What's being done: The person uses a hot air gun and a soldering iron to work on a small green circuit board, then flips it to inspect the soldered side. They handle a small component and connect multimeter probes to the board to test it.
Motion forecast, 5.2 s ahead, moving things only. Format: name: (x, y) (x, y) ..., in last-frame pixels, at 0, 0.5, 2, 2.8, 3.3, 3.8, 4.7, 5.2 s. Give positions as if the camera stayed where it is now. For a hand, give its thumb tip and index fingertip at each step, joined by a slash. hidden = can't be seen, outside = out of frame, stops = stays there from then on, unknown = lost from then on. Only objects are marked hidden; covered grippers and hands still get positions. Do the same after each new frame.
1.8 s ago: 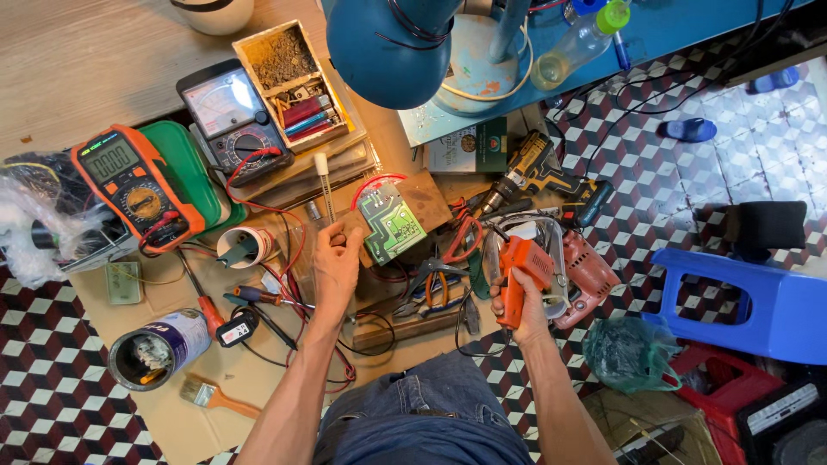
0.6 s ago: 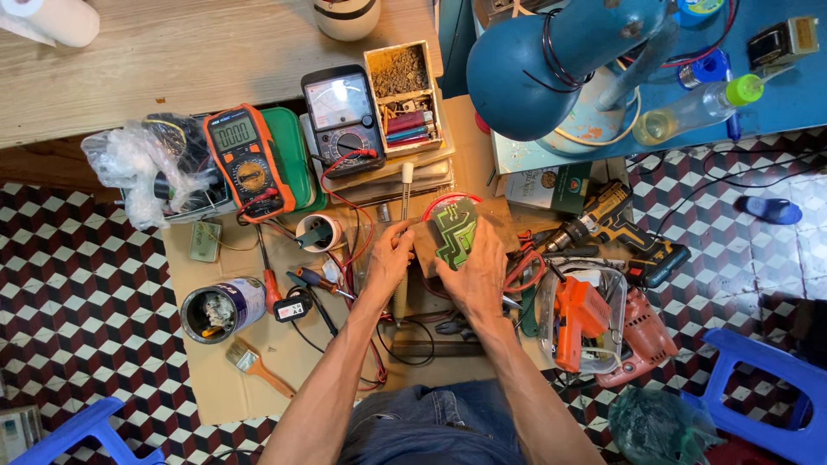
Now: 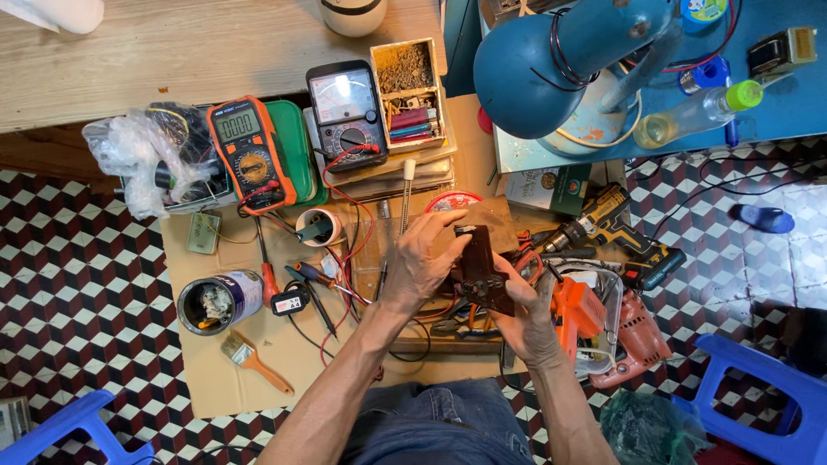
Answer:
green and brown circuit board: (482, 269) (477, 260) (480, 253) (475, 248) (483, 252) (481, 256) (475, 259) (475, 259)
small round metal component: hidden (474, 240) (452, 238) (467, 201) (486, 202) (483, 210) (476, 219) (472, 219)
left hand: (466, 240)/(461, 213) (467, 249)/(473, 228) (457, 252)/(451, 230) (462, 215)/(465, 195) (472, 201)/(487, 192) (469, 208)/(478, 201) (464, 218)/(469, 210) (457, 217)/(467, 212)
right hand: (515, 284)/(475, 248) (487, 273)/(480, 233) (470, 280)/(474, 221) (479, 226)/(490, 204) (501, 209)/(497, 192) (498, 212)/(490, 200) (489, 220)/(478, 212) (487, 223)/(481, 205)

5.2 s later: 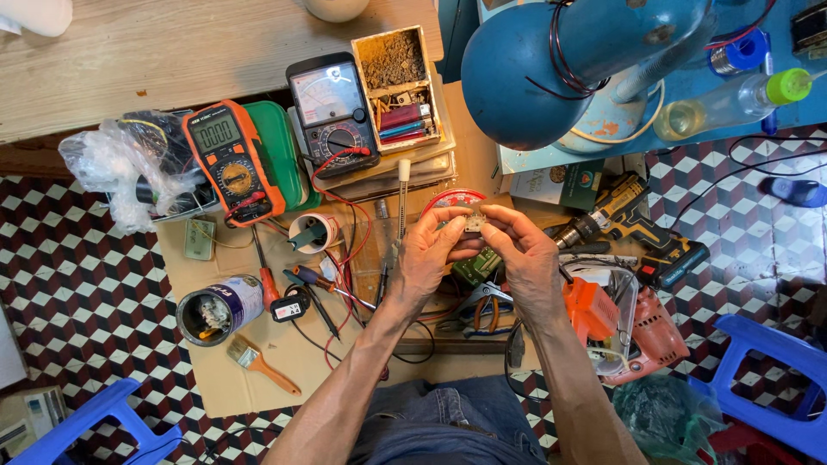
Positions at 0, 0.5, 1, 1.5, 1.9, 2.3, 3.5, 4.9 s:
green and brown circuit board: (477, 264) (476, 265) (477, 262) (476, 264) (470, 266) (455, 251) (459, 230) (471, 233)
soldering iron with beige handle: (401, 240) (401, 240) (401, 240) (401, 240) (401, 240) (401, 240) (389, 254) (397, 256)
small round metal component: (473, 223) (473, 225) (470, 227) (473, 225) (462, 224) (438, 215) hidden hidden
left hand: (456, 222)/(468, 214) (457, 223)/(468, 215) (459, 222)/(463, 218) (459, 223)/(466, 220) (447, 218)/(457, 220) (420, 222)/(425, 217) (404, 299)/(396, 278) (438, 259)/(437, 245)
right hand: (488, 230)/(482, 208) (489, 230)/(482, 210) (487, 231)/(480, 215) (490, 220)/(479, 207) (467, 238)/(467, 213) (459, 228)/(453, 215) (459, 271)/(485, 209) (515, 216)/(505, 201)

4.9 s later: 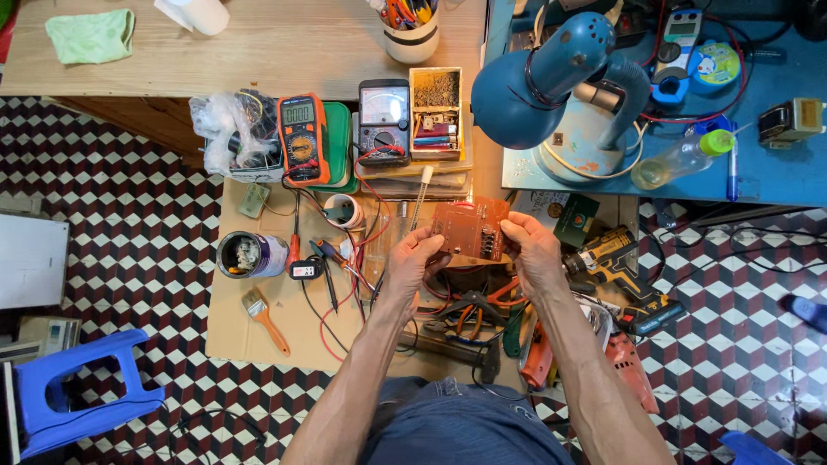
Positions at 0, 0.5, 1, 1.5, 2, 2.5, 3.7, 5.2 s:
left hand: (438, 238)/(440, 231) (429, 232)/(434, 232) (416, 234)/(422, 234) (403, 230)/(423, 231) (440, 251)/(429, 233) (462, 249)/(455, 236) (457, 248)/(457, 234) (469, 253)/(459, 251)
right hand: (507, 224)/(502, 215) (509, 233)/(504, 227) (508, 236)/(503, 230) (506, 236)/(504, 230) (501, 237)/(500, 230) (481, 247)/(486, 240) (479, 242)/(470, 237) (477, 244)/(474, 262)

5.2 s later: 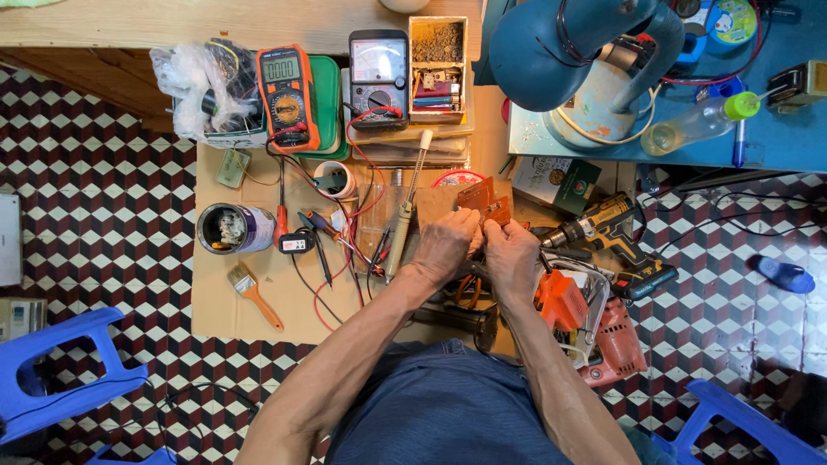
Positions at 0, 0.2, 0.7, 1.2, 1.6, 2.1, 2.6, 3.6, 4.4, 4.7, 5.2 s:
green and brown circuit board: (483, 207) (482, 207) (473, 211) (475, 201) (479, 228) (486, 243) (478, 226) (471, 197) stops
left hand: (478, 229)/(468, 228) (478, 231)/(477, 224) (460, 215)/(462, 214) (462, 207)/(463, 209) (406, 165)/(416, 172) (437, 80)/(440, 86) (448, 83)/(454, 82) (490, 126)/(501, 125) (492, 123)/(504, 126) stops
right hand: (489, 220)/(486, 240) (488, 223)/(479, 229) (490, 224)/(481, 223) (490, 214)/(480, 217) (501, 237)/(490, 243) (507, 260)/(496, 255) (498, 244)/(487, 240) (516, 129)/(511, 124) (519, 131)/(515, 129) stops

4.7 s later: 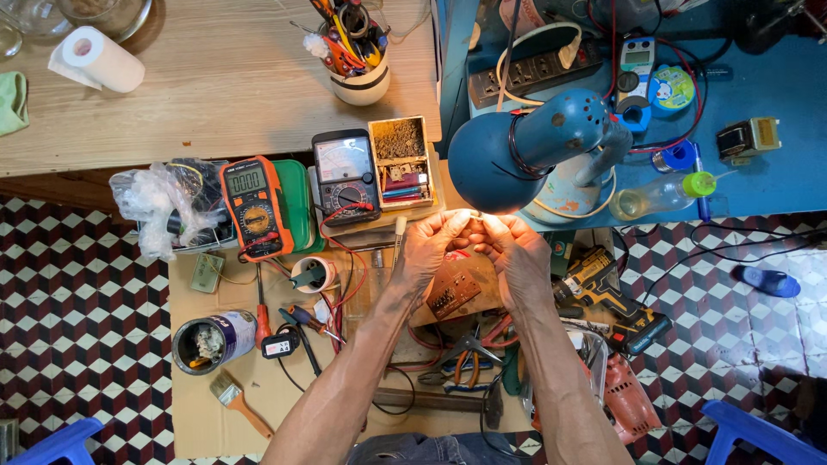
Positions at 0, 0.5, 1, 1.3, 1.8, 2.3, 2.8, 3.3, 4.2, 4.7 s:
right hand: (490, 220)/(485, 217) (493, 221)/(489, 214) (488, 224)/(486, 215) (487, 224)/(486, 217) (486, 225)/(486, 217) (493, 222)/(496, 215) (486, 225)/(487, 214) (490, 221)/(490, 210) (481, 229)/(480, 212) (495, 233)/(489, 233)

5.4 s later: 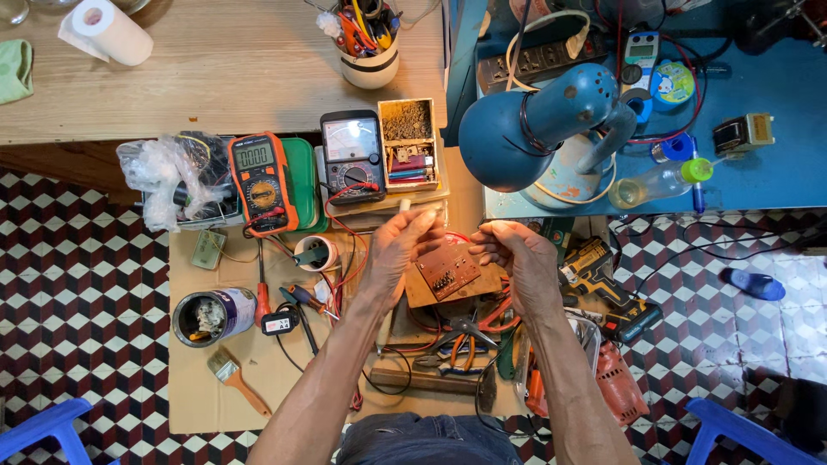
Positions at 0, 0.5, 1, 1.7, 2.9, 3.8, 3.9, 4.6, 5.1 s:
tiny component with wire leads: (439, 211) (312, 287) (339, 301) (473, 353) (388, 375) (234, 374) (231, 368) (257, 327) (258, 347)
black multimeter probe: hidden (367, 315) (367, 315) (367, 315) (367, 315) (367, 315) (367, 315) (367, 315) (366, 336)
left hand: (427, 215)/(434, 214) (298, 292)/(300, 289) (325, 304)/(328, 297) (461, 352)/(470, 335) (380, 391)/(376, 375) (226, 385)/(231, 371) (223, 379)/(228, 364) (245, 335)/(252, 323) (247, 355)/(256, 351)
right hand: (501, 225)/(483, 229) (485, 248)/(478, 247) (488, 289)/(485, 288) (481, 365)/(484, 355) (472, 361)/(463, 349) (287, 348)/(293, 348) (289, 340)/(294, 340) (381, 281)/(384, 275) (348, 360)/(368, 366)

